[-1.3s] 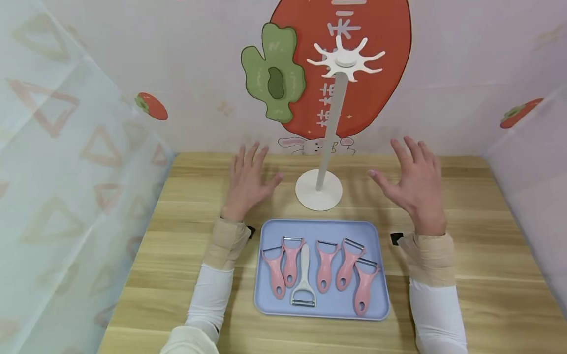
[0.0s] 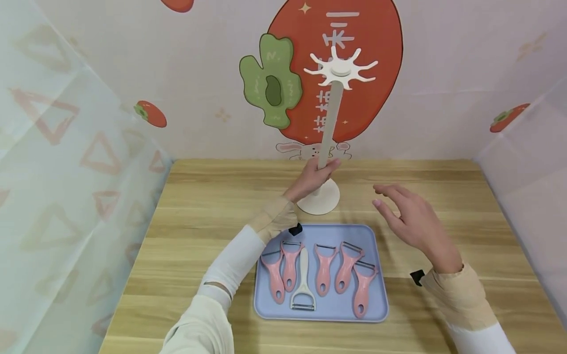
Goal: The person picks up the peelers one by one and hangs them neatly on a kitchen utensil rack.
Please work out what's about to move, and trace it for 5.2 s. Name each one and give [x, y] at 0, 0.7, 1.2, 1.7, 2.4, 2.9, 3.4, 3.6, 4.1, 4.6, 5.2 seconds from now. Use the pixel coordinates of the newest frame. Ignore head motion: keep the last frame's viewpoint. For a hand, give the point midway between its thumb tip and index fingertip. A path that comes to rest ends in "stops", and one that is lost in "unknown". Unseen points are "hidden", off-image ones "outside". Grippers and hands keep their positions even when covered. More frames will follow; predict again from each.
pink peeler: [362, 286] [362, 286] [362, 286] [362, 292] [364, 289] [371, 277] [370, 247] [371, 239] [373, 222] [376, 205] [384, 182]
right hand: [372, 197] [364, 269] [359, 293] [358, 292] [362, 290] [371, 278] [374, 248] [374, 238] [376, 225] [378, 209] [385, 181]

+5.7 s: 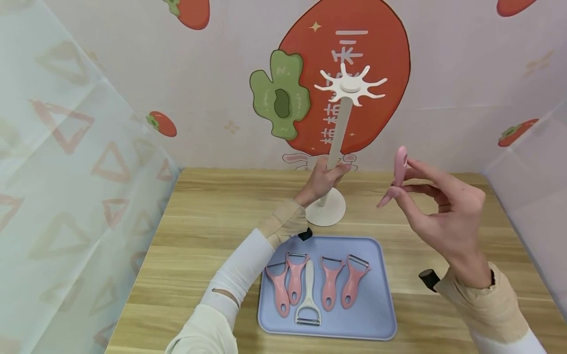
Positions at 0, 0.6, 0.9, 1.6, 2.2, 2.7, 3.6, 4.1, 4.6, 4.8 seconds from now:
pink peeler: [397, 178] [399, 151] [398, 139] [388, 122] [377, 124] [371, 123] [366, 122] stops
right hand: [398, 177] [398, 148] [397, 137] [386, 120] [374, 118] [369, 117] [364, 119] stops

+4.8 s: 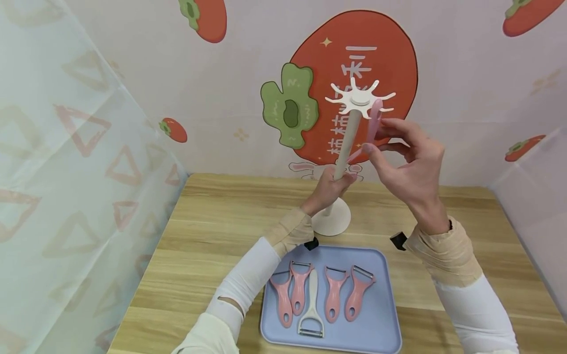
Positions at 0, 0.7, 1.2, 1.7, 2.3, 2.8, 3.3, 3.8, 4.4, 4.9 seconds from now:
pink peeler: [358, 291] [358, 291] [358, 291] [358, 291] [358, 291] [358, 291] [358, 291] [348, 297] stops
right hand: [371, 133] [374, 153] [365, 183] [355, 210] [358, 243] [357, 275] [349, 295] [347, 301] stops

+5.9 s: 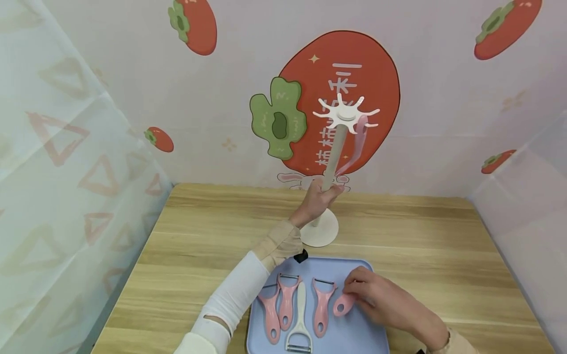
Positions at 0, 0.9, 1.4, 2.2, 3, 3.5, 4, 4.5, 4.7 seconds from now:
pink peeler: [347, 299] [356, 269] [367, 252] [383, 222] [388, 194] [389, 177] [392, 166] [391, 152] [392, 147]
right hand: [345, 301] [352, 271] [365, 252] [378, 221] [386, 195] [386, 178] [389, 166] [389, 152] [390, 147]

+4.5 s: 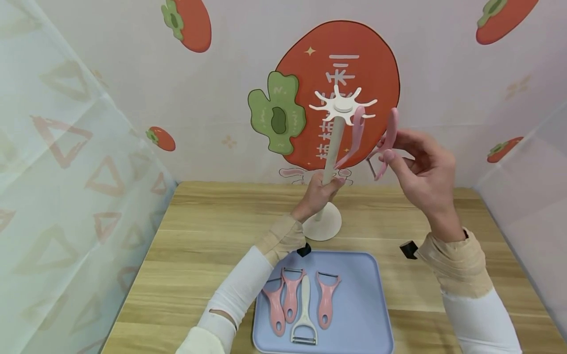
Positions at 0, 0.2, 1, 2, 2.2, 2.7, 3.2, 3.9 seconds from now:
pink peeler: [388, 144] [389, 139] [385, 123] [372, 126] [371, 126] [367, 128] [365, 129] [363, 132]
right hand: [388, 144] [389, 139] [385, 122] [371, 125] [370, 125] [365, 126] [363, 128] [363, 132]

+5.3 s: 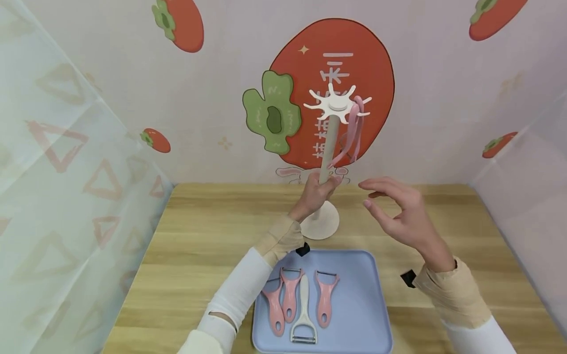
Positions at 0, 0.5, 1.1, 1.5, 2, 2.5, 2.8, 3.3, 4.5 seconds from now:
pink peeler: [325, 297] [325, 297] [325, 297] [325, 297] [325, 297] [324, 301] [324, 302] [325, 301] [340, 273]
right hand: [361, 196] [351, 224] [337, 254] [330, 277] [325, 295] [322, 302] [321, 303] [319, 302] [340, 272]

